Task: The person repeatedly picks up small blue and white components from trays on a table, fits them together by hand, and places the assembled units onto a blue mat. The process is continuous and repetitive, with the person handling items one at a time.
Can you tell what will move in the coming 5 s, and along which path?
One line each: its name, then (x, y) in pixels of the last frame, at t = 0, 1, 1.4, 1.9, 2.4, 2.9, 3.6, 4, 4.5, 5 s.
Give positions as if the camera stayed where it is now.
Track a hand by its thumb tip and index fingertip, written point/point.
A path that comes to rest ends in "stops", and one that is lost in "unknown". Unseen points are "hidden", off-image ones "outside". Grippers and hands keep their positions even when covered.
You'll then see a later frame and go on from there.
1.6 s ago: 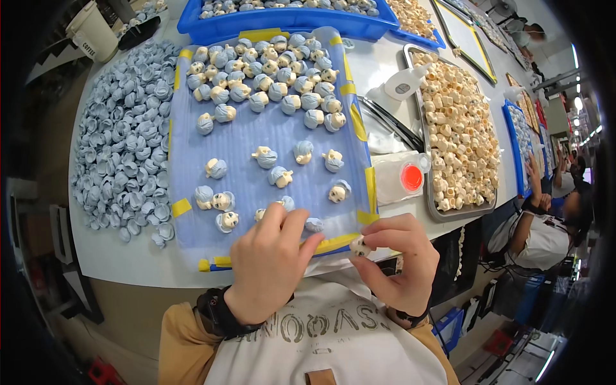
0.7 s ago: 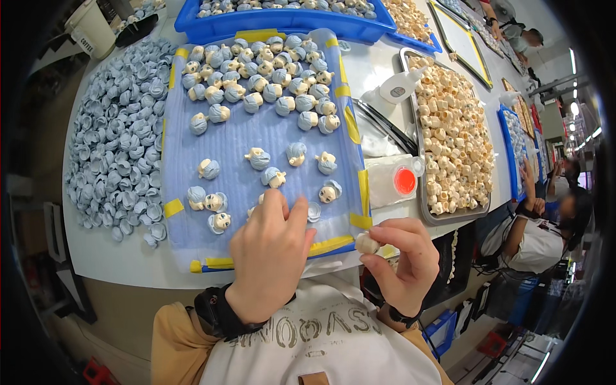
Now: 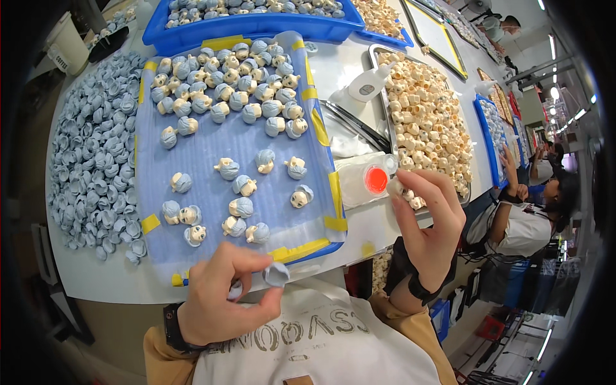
cream doll head: (397, 187) (392, 197) (296, 275) (307, 288) (301, 294) (281, 276) (284, 304) (199, 154) hidden hidden
light blue hair shell: (276, 274) (264, 268) (282, 272) (292, 288) (289, 293) (280, 281) (285, 313) hidden hidden hidden
light blue hair shell: (234, 290) (225, 289) (237, 291) (245, 299) (247, 301) (245, 304) (241, 308) hidden hidden hidden
left hand: (274, 291)/(261, 264) (265, 287)/(253, 257) (279, 293)/(281, 256) (290, 307)/(287, 276) (291, 308)/(285, 274) (264, 277)/(278, 271) (280, 318)/(283, 291) (195, 174)/(182, 157) (244, 252)/(241, 220) (200, 209)/(198, 192)
right hand: (397, 197)/(404, 175) (390, 209)/(403, 192) (304, 284)/(300, 265) (314, 293)/(310, 274) (301, 316)/(298, 275) (274, 293)/(278, 263) (276, 332)/(266, 282) unknown

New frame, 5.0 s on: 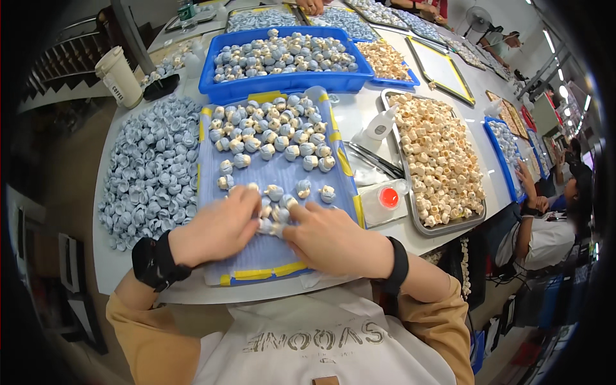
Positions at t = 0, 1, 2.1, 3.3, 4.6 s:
light blue hair shell: hidden hidden (272, 298) (306, 275) (303, 274)
cream doll head: hidden hidden (471, 179) (331, 276) (405, 204)
left hand: (251, 223)/(251, 210) (242, 199)/(236, 192) (286, 307)/(298, 297) (299, 270)/(325, 260) (297, 286)/(304, 253)
right hand: (305, 242)/(295, 230) (309, 210)/(309, 198) (467, 181)/(475, 175) (332, 292)/(338, 268) (406, 213)/(413, 201)

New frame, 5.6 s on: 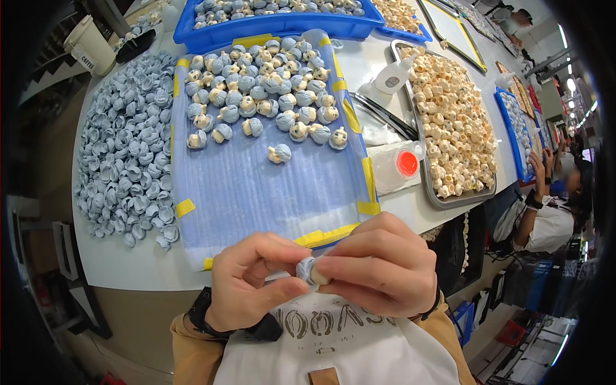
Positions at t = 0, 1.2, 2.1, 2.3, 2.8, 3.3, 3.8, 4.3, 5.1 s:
light blue hair shell: (306, 270) hidden (235, 140) stops
cream doll head: (321, 272) (273, 159) (237, 133) stops
cream doll head: hidden hidden hidden hidden hidden (482, 158) (484, 158) (281, 277) (301, 278)
left hand: (301, 290)/(299, 251) (266, 186)/(258, 159) (178, 240)/(140, 226) (173, 242)/(141, 230) (155, 243)/(143, 231) (149, 243)/(142, 238) (119, 249)/(116, 252) (194, 230)/(216, 224) (297, 291)/(290, 270)
right hand: (329, 284)/(325, 261) (323, 280)/(317, 239) (317, 288)/(301, 268) (342, 273)/(334, 252) (475, 178)/(481, 165) (477, 160)/(485, 157) (481, 160)/(484, 160) (291, 284)/(297, 265) (306, 297)/(307, 276)

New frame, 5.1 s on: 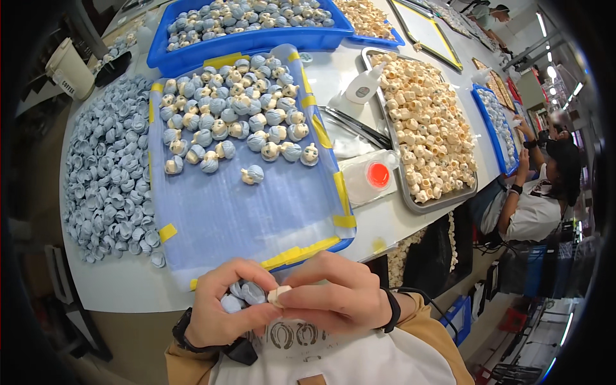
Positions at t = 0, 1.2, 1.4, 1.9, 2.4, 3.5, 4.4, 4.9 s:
cream doll head: (279, 295) (389, 179) (392, 178) (299, 291) (294, 290) hidden (223, 238) (223, 238)
light blue hair shell: (253, 293) (243, 286) (244, 285) (256, 280) (269, 288) hidden (215, 233) (215, 233)
light blue hair shell: (238, 289) (226, 281) (227, 280) (228, 278) (232, 284) hidden hidden (287, 298)
light blue hair shell: (232, 304) (209, 293) (212, 294) (220, 297) (229, 306) (235, 310) (252, 308) (261, 307)
left hand: (278, 308)/(270, 288) (223, 282)/(245, 263) (218, 278)/(249, 265) (254, 297)/(253, 260) (273, 305)/(258, 269) (275, 320)/(269, 289) (262, 296)/(280, 289) (289, 309)/(304, 281)
right hand: (287, 312)/(283, 294) (390, 188)/(396, 174) (392, 192)/(401, 177) (290, 311)/(299, 277) (288, 310)/(291, 276) (284, 320)/(275, 284) (442, 189)/(442, 173) (337, 318)/(327, 308)

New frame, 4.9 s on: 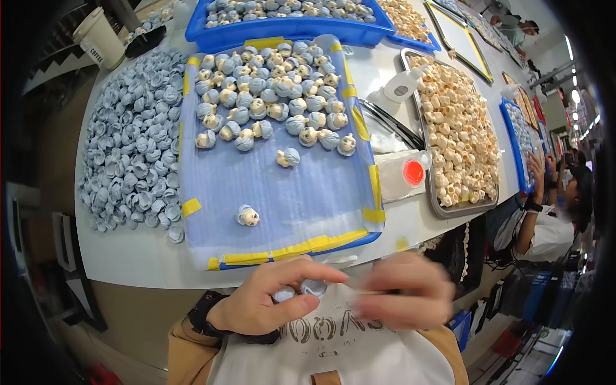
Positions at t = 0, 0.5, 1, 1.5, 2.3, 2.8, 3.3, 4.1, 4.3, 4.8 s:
cream doll head: (360, 293) (322, 282) (318, 299) (431, 175) (420, 244) (313, 277) (303, 250) (292, 219) stops
light blue hair shell: (313, 287) (297, 280) (291, 288) (292, 279) (296, 263) (301, 275) (319, 266) (283, 222) stops
cream doll head: hidden hidden hidden hidden hidden hidden hidden (467, 195) (466, 206) (449, 192)
light blue hair shell: (284, 294) (276, 287) (275, 293) (269, 263) (260, 276) (269, 282) (282, 276) (301, 266) (308, 274) (306, 273)
left hand: (314, 298)/(333, 271) (316, 295)/(321, 272) (310, 316)/(312, 283) (292, 283)/(297, 255) (295, 284)/(301, 245) (293, 292)/(301, 256) (214, 265)/(231, 221) (295, 275)/(319, 247) (309, 284)/(332, 270) (310, 302)/(320, 296)
right hand: (362, 312)/(358, 300) (326, 293)/(320, 271) (317, 310)/(307, 280) (430, 184)/(437, 166) (398, 257)/(425, 233) (317, 291)/(316, 259) (309, 286)/(314, 248) (465, 196)/(472, 191) (460, 215)/(469, 197) (322, 311)/(313, 286)

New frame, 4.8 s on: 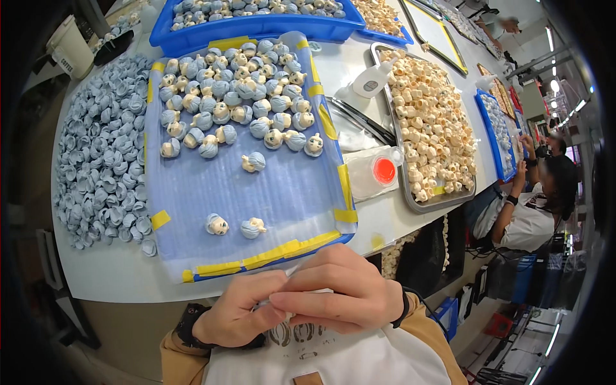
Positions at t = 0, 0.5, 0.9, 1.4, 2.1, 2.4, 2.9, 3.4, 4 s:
cream doll head: (419, 187) (398, 173) (395, 175) (327, 294) (300, 284) (292, 286) (304, 241) (306, 200) (306, 200)
light blue hair shell: (276, 281) (273, 280) (270, 280) (267, 282) (285, 284) (276, 286) (293, 244) (309, 207) (309, 207)
light blue hair shell: hidden hidden hidden (239, 289) (243, 297) (239, 296) (229, 290) (218, 284) (256, 287)
left hand: (283, 310)/(295, 301) (277, 301)/(304, 292) (262, 284)/(288, 256) (264, 302)/(264, 261) (291, 300)/(276, 280) (290, 303)/(263, 278) (174, 277)/(191, 248) (209, 288)/(230, 275) (264, 315)/(268, 278)
right hand: (296, 318)/(282, 296) (397, 180)/(401, 163) (396, 183)/(403, 167) (321, 307)/(334, 279) (296, 307)/(300, 272) (289, 317)/(293, 276) (290, 256)/(301, 232) (451, 174)/(454, 172) (440, 181)/(446, 173)

